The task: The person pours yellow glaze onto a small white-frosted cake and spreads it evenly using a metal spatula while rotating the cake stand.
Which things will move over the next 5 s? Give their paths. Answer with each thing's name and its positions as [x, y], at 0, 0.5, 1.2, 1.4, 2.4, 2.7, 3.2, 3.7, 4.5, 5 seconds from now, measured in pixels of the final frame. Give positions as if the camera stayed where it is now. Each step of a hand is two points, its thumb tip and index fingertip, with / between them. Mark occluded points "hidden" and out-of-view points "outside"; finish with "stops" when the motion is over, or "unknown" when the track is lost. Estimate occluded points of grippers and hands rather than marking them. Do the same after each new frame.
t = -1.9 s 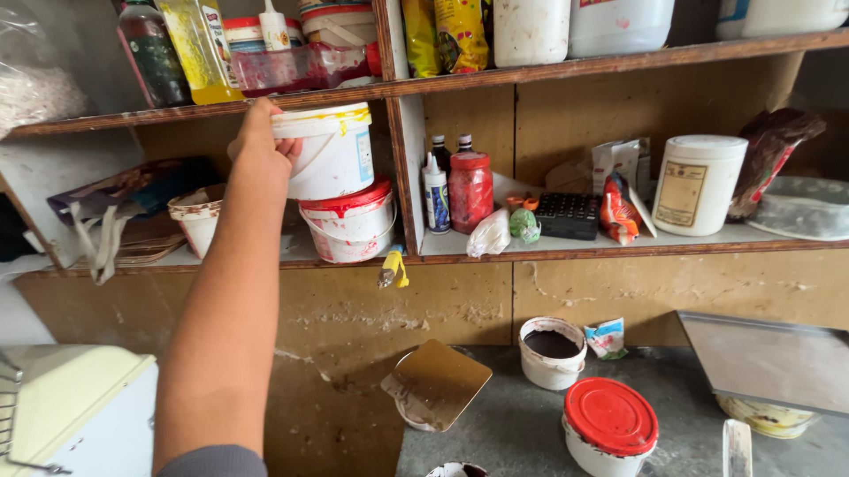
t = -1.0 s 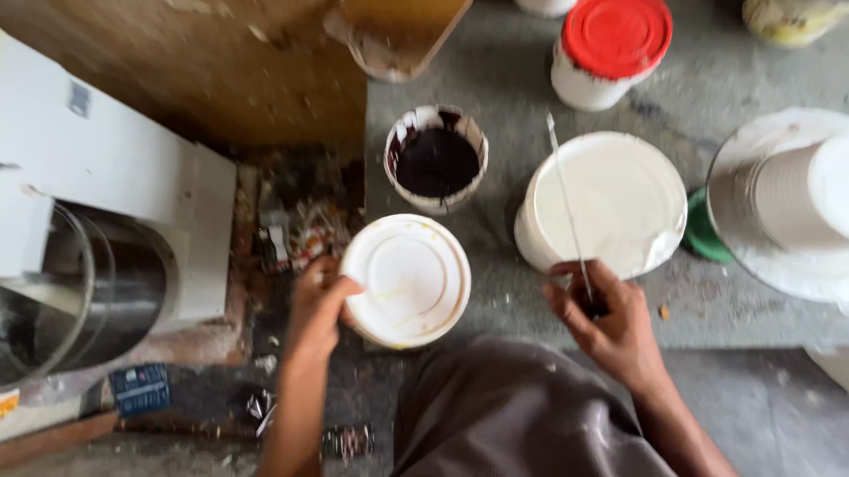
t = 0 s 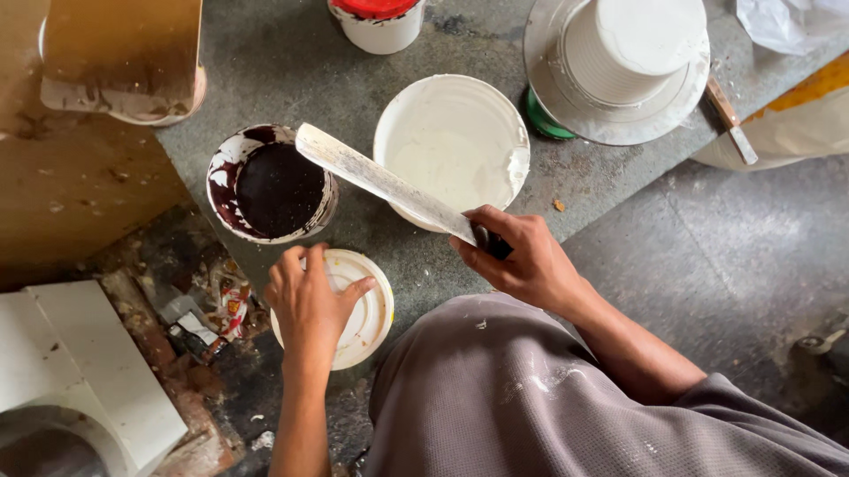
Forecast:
small white tub of yellow glaze: [334, 310] [334, 310] [334, 310] [334, 310] [334, 310] [334, 310] [334, 310] [334, 310] [323, 313] [329, 329]
white lid with yellow-smeared underside: [332, 309] [352, 303] [353, 303] [353, 301] [327, 312] [339, 315] [232, 277] [264, 202] stops
long metal spatula with black handle: [405, 196] [427, 188] [432, 192] [431, 192] [446, 190] [444, 190] [450, 191] [452, 189] [520, 148] [609, 126]
left hand: [372, 287]/[320, 252] [415, 290]/[366, 244] [402, 294]/[385, 229] [401, 296]/[390, 230] [387, 304]/[400, 250] [387, 293]/[390, 248] [155, 235]/[116, 202] [205, 228]/[186, 221] [286, 337]/[291, 334] [260, 317]/[263, 314]
right hand: [456, 247]/[459, 227] [482, 242]/[483, 221] [491, 246]/[490, 221] [489, 248]/[488, 222] [484, 247]/[489, 230] [491, 246]/[495, 227] [495, 245]/[497, 225] [488, 246]/[496, 227] [535, 221]/[508, 193] [624, 190]/[586, 176]

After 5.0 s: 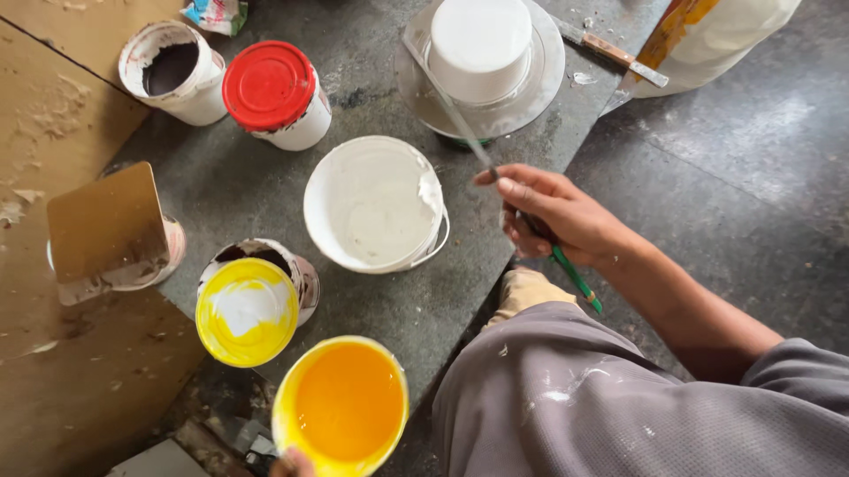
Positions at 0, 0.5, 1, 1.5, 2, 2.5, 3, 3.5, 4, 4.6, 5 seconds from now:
small white tub of yellow glaze: [341, 407] [349, 185] outside outside outside outside outside outside outside outside outside
long metal spatula with black handle: [471, 139] outside outside outside outside outside outside outside outside outside outside
left hand: [282, 420]/[288, 415] [155, 253]/[168, 220] outside outside outside outside outside outside outside outside outside
right hand: [509, 184]/[479, 184] [645, 16]/[615, 14] outside outside outside outside outside outside outside outside outside

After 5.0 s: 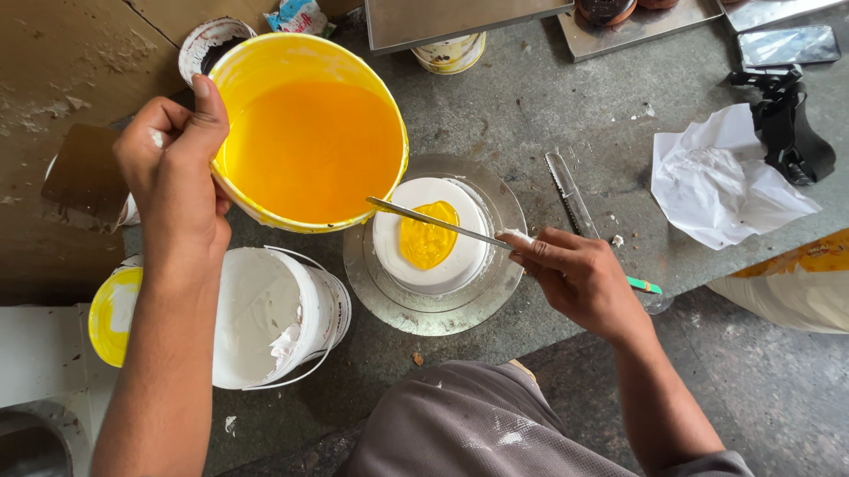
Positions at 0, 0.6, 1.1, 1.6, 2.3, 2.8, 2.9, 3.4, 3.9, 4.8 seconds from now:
small white tub of yellow glaze: [305, 133] [304, 149] [297, 161] [254, 161] [69, 411] [175, 415] [182, 405] [166, 407] stops
long metal spatula with black handle: [464, 232] [495, 206] [482, 200] [495, 228] [516, 216] [494, 225] [488, 238] [503, 230] [514, 246] [496, 249]
left hand: [205, 79]/[204, 140] [204, 97]/[200, 155] [194, 116]/[192, 175] [125, 145]/[146, 186] outside [129, 462]/[160, 442] [125, 446]/[161, 426] [165, 388]/[170, 375] [377, 293]/[373, 289] [368, 277]/[363, 274]
right hand: [520, 263]/[503, 233] [545, 245]/[532, 217] [532, 239]/[519, 211] [545, 260]/[529, 236] [540, 258]/[536, 232] [528, 277]/[528, 248] [522, 295]/[521, 265] [545, 289]/[538, 249] [563, 292]/[551, 259] [540, 301]/[532, 269]

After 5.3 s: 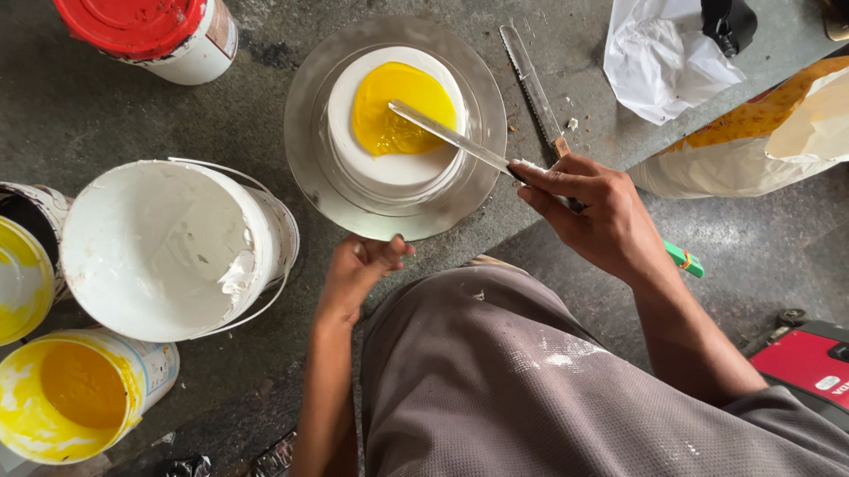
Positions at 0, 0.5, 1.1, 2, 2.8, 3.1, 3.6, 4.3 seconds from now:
left hand: [399, 246]/[403, 241] [374, 228]/[378, 226] [350, 210]/[347, 213] [417, 237]/[430, 236] [391, 223]/[413, 225] [336, 206]/[343, 194] [401, 243]/[407, 255] [403, 237]/[414, 243]

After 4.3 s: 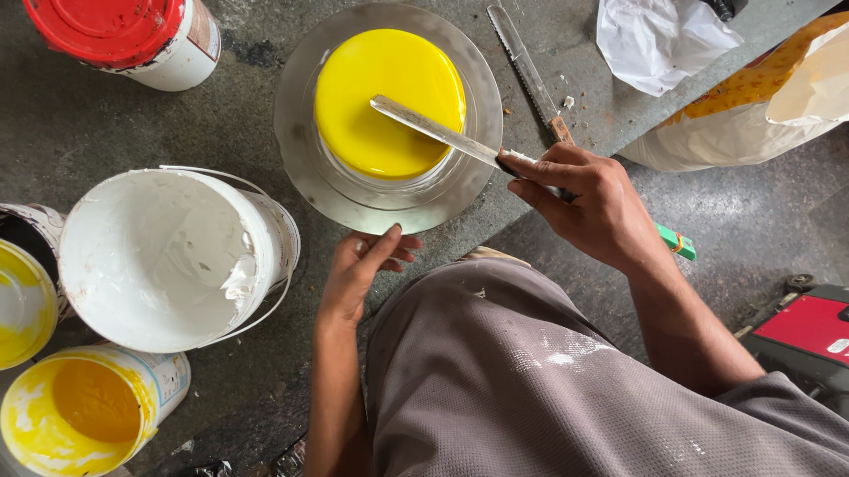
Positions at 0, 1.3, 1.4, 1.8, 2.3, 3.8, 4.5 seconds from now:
long metal spatula with black handle: [462, 143] [460, 148] [460, 148] [465, 152] [461, 160] [473, 169] [553, 132]
round metal rotating cake stand: [389, 119] [391, 118] [391, 117] [393, 118] [391, 121] [367, 145] [375, 146]
left hand: [397, 231]/[409, 236] [384, 222]/[389, 213] [406, 232]/[414, 229] [321, 200]/[327, 202] [398, 225]/[403, 221] [371, 238]/[371, 239] [377, 236]/[366, 233]
right hand: [516, 191]/[504, 156] [513, 199]/[501, 160] [513, 200]/[503, 159] [516, 204]/[506, 164] [512, 210]/[500, 173] [505, 193]/[479, 173] [573, 162]/[547, 146]

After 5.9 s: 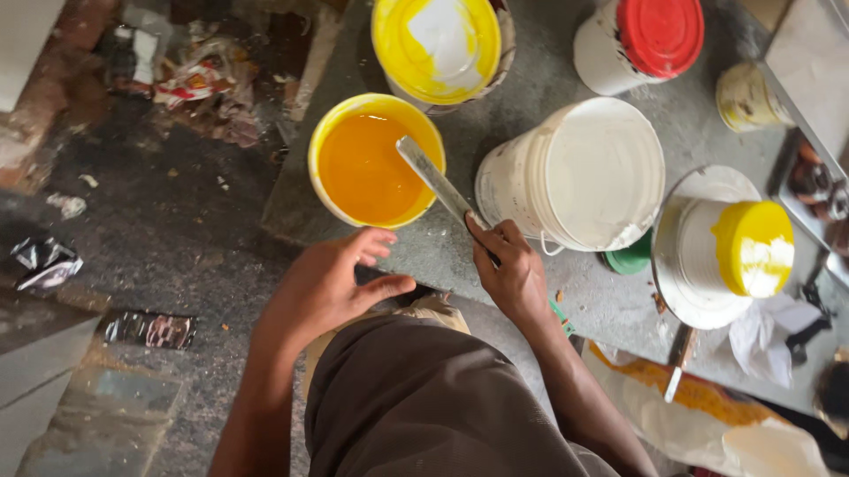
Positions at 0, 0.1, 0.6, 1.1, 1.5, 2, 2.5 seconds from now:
white lid with yellow-smeared underside: [436, 42] [436, 42] [436, 42] [413, 24] [417, 183] [409, 175] [422, 178]
long metal spatula with black handle: [448, 196] [456, 205] [530, 275] [586, 277] [608, 259] [605, 261] [613, 272]
left hand: [412, 289]/[391, 238] [413, 264]/[392, 213] [403, 43]/[366, 18] [393, 2]/[392, 2] [436, 246]/[437, 225] [435, 234]/[442, 212] [424, 184]/[426, 142]
right hand: [475, 246]/[470, 216] [484, 255]/[478, 225] [536, 328]/[544, 297] [597, 324]/[599, 292] [616, 297]/[608, 269] [620, 303]/[610, 273] [629, 312]/[619, 284]

